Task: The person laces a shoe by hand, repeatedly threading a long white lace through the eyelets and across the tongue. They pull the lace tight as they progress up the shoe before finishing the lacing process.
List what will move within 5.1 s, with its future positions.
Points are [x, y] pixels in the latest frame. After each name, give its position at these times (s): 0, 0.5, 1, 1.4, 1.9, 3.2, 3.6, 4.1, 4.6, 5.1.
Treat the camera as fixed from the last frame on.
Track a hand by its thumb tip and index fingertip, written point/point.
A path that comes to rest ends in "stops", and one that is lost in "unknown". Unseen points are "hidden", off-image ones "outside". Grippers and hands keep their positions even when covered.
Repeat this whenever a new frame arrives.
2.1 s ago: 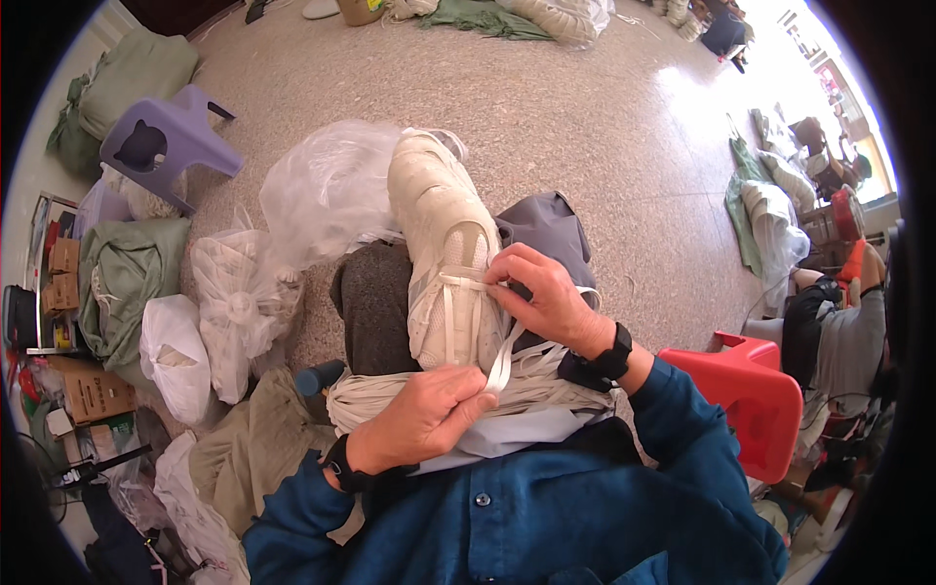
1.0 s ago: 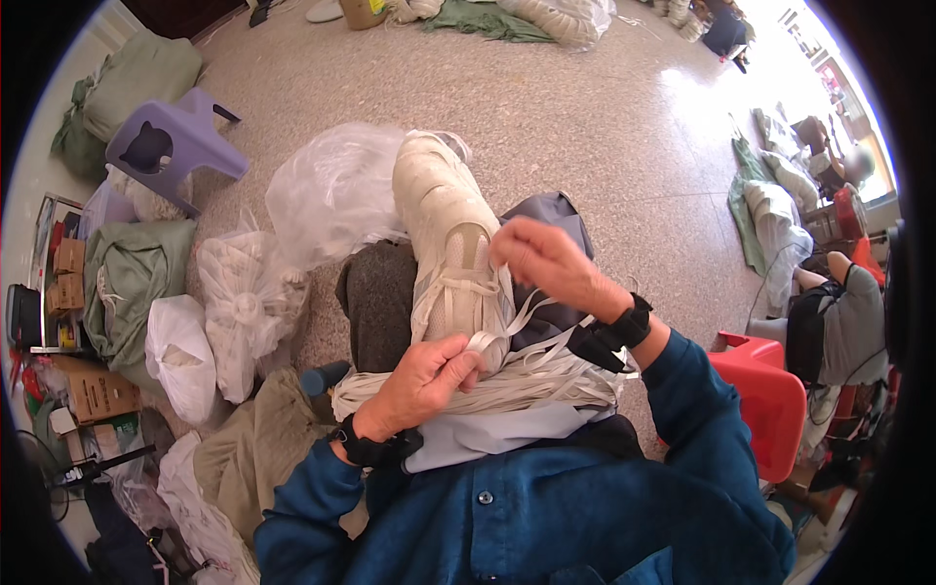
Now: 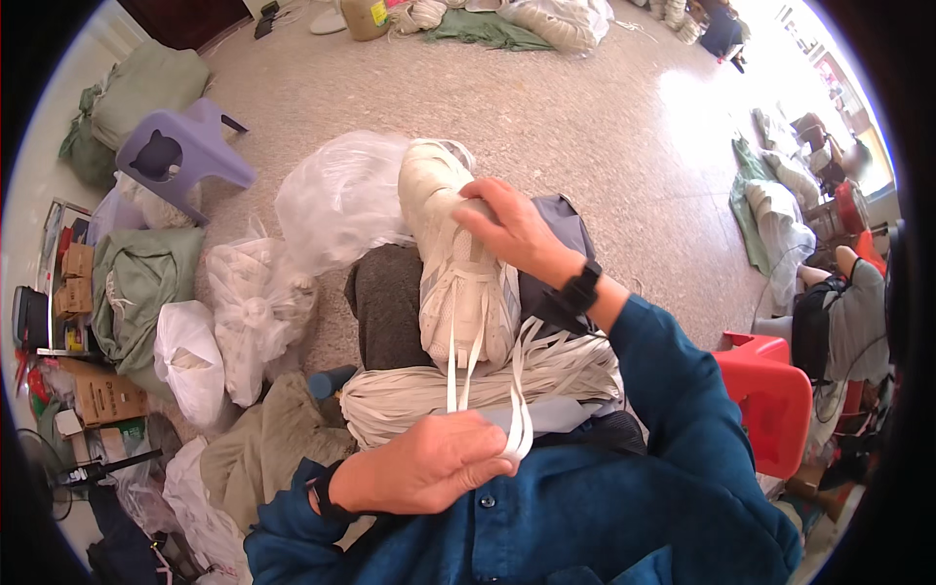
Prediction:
long white shoelace: [465, 388] [470, 374] [445, 348] [455, 333] [444, 330] [492, 378] [501, 388] [492, 366] [465, 307] [473, 301]
left hand: [509, 465]/[501, 463] [458, 430]/[489, 442] [449, 407]/[458, 404] [458, 367]/[466, 373] [459, 369]/[468, 370] [499, 424]/[508, 454] [517, 433]/[519, 460] [542, 457]/[545, 453] [448, 323]/[446, 302] [451, 300]/[435, 307]
right hand: [463, 216]/[469, 197] [505, 301]/[499, 293] [494, 278]/[499, 276] [494, 276]/[503, 273] [466, 270]/[474, 264] [443, 242]/[449, 193] [444, 234]/[448, 190] [484, 330]/[470, 304] [469, 361]/[467, 348] [469, 368]/[477, 362]

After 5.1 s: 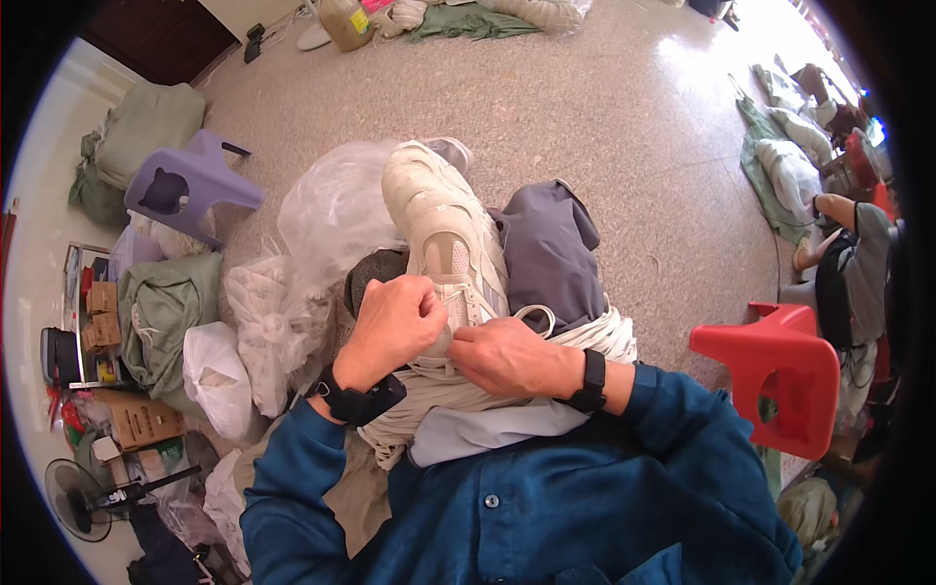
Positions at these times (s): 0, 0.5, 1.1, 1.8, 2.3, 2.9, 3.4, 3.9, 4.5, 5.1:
long white shoelace: [462, 300] [454, 292] [461, 286] [452, 292] [454, 304] [446, 293] [448, 290] [467, 295] [459, 285] [451, 280]
left hand: [439, 301]/[425, 309] [445, 315]/[439, 316] [463, 307]/[447, 312] [430, 301]/[423, 316] [453, 335]/[452, 335] [422, 302]/[422, 309] [439, 302]/[431, 310] [422, 295]/[410, 304] [303, 340]/[307, 345] [429, 300]/[419, 284]
right hand: [464, 366]/[472, 359] [481, 284]/[479, 277] [473, 259]/[478, 274] [479, 277]/[480, 281] [465, 337]/[472, 339] [470, 308]/[482, 315] [462, 301]/[472, 297] [557, 330]/[552, 351] [737, 289]/[734, 312] [480, 292]/[498, 287]

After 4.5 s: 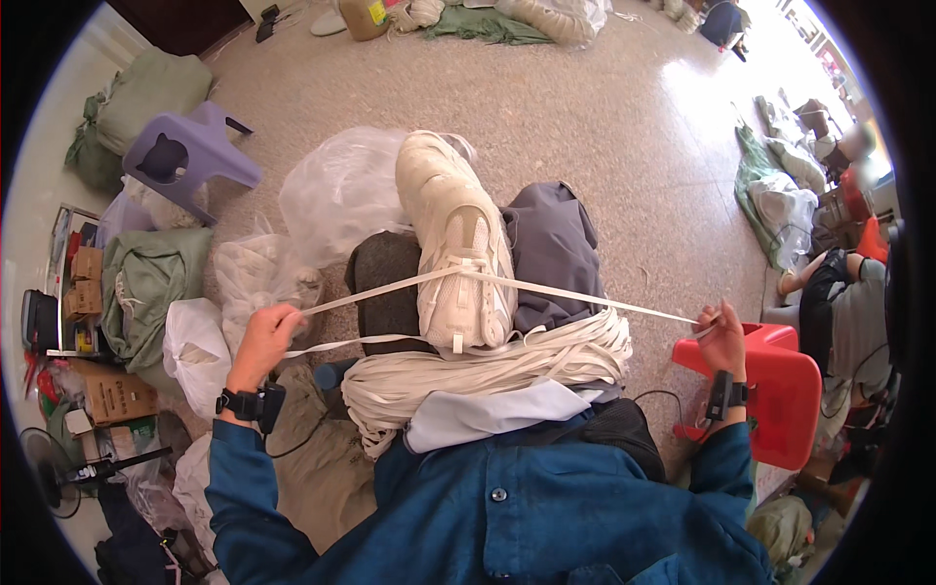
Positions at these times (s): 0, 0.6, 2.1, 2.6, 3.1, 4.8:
long white shoelace: [465, 271] [460, 264] [465, 276] [459, 270] [462, 257] [472, 370]
left hand: [298, 315]/[300, 322] [437, 280]/[429, 264] [402, 286]/[410, 284] [274, 357]/[283, 364] [201, 412]/[203, 417] [476, 403]/[488, 419]
right hand: [727, 300]/[723, 321] [487, 279]/[504, 276] [532, 298]/[539, 316] [772, 274]/[764, 300] [799, 344]/[794, 340] [537, 361]/[519, 338]

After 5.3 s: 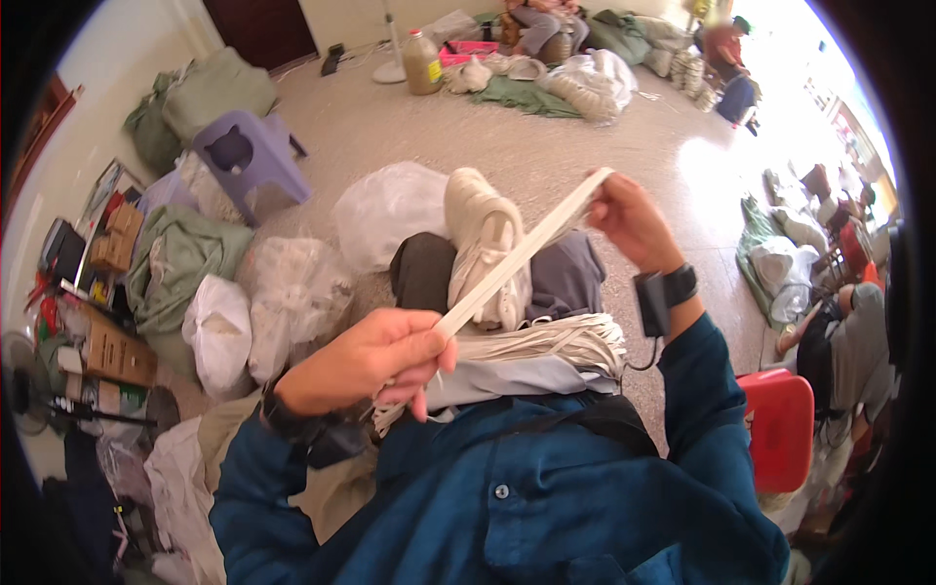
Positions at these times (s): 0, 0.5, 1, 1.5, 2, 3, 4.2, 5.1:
long white shoelace: [519, 253] [481, 273] [471, 277] [469, 280] [484, 285] [469, 279] [499, 272] [497, 274]
left hand: [446, 334]/[446, 370] [389, 351]/[391, 370] [381, 371]/[386, 385] [367, 375]/[381, 380] [346, 368]/[352, 369] [322, 280]/[323, 265] [483, 276]/[486, 260] [473, 269]/[475, 255]
right hand: [604, 176]/[588, 176] [606, 170]/[589, 166] [596, 167]/[578, 163] [602, 168]/[578, 162] [623, 196]/[594, 192] [518, 260]/[518, 257] [513, 298]/[521, 291] [518, 312]/[529, 308]

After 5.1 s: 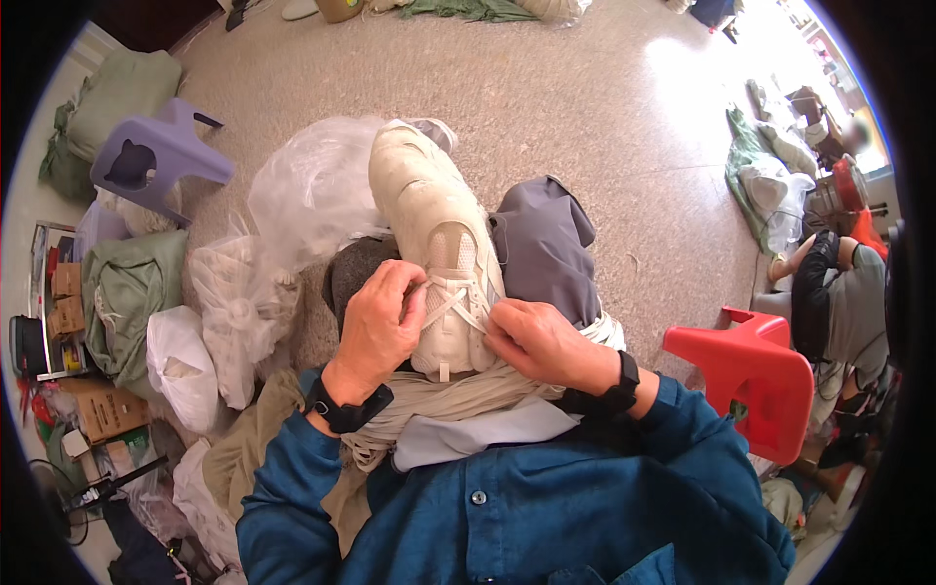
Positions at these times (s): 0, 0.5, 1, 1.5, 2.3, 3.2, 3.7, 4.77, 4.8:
long white shoelace: [455, 297] [457, 295] [449, 290] [458, 291] [441, 295] [443, 292] [442, 292] stops
left hand: [421, 294]/[420, 277] [421, 292]/[422, 282] [240, 346]/[241, 343] [180, 402]/[178, 412] [362, 327]/[378, 330] [414, 281]/[418, 277] [411, 280]/[414, 275] [480, 346]/[473, 308] [482, 343]/[477, 308]
right hand: [490, 343]/[505, 336] [521, 322]/[528, 348] [772, 304]/[765, 325] [804, 344]/[801, 344] [500, 295]/[502, 294] [492, 300]/[491, 291] [496, 296]/[493, 289] stops

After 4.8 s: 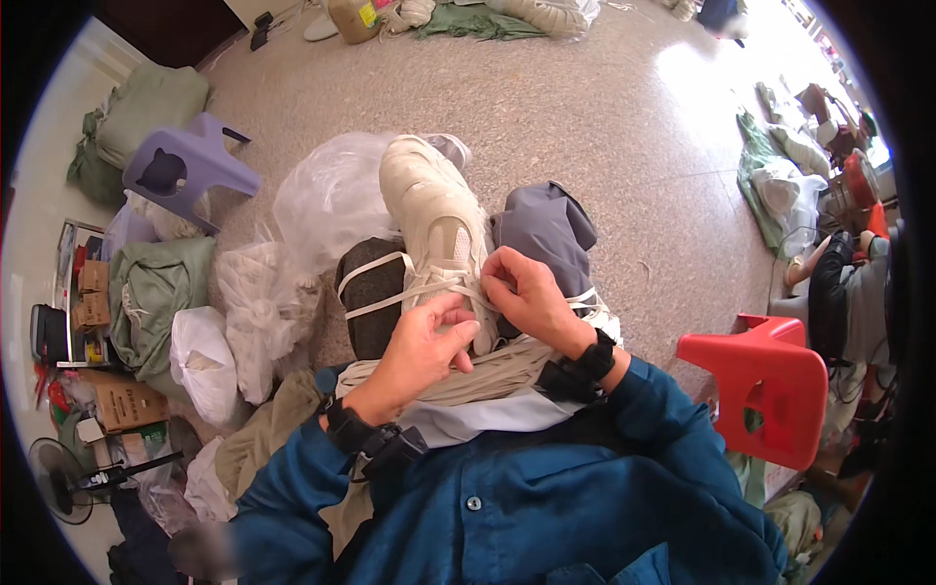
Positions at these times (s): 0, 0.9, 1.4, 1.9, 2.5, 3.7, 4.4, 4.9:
left hand: [475, 327]/[474, 299] [456, 297]/[457, 298] [379, 348]/[371, 329] [435, 300]/[427, 296] [238, 441]/[236, 443] [438, 328]/[429, 324] [424, 295]/[418, 272] [425, 284]/[419, 256]
right hand: [487, 282]/[490, 278] [476, 303]/[481, 285] [473, 293]/[482, 283] [472, 311]/[490, 303] [485, 303]/[489, 291] [471, 309]/[479, 278] [464, 300]/[440, 279] [463, 297]/[441, 277]

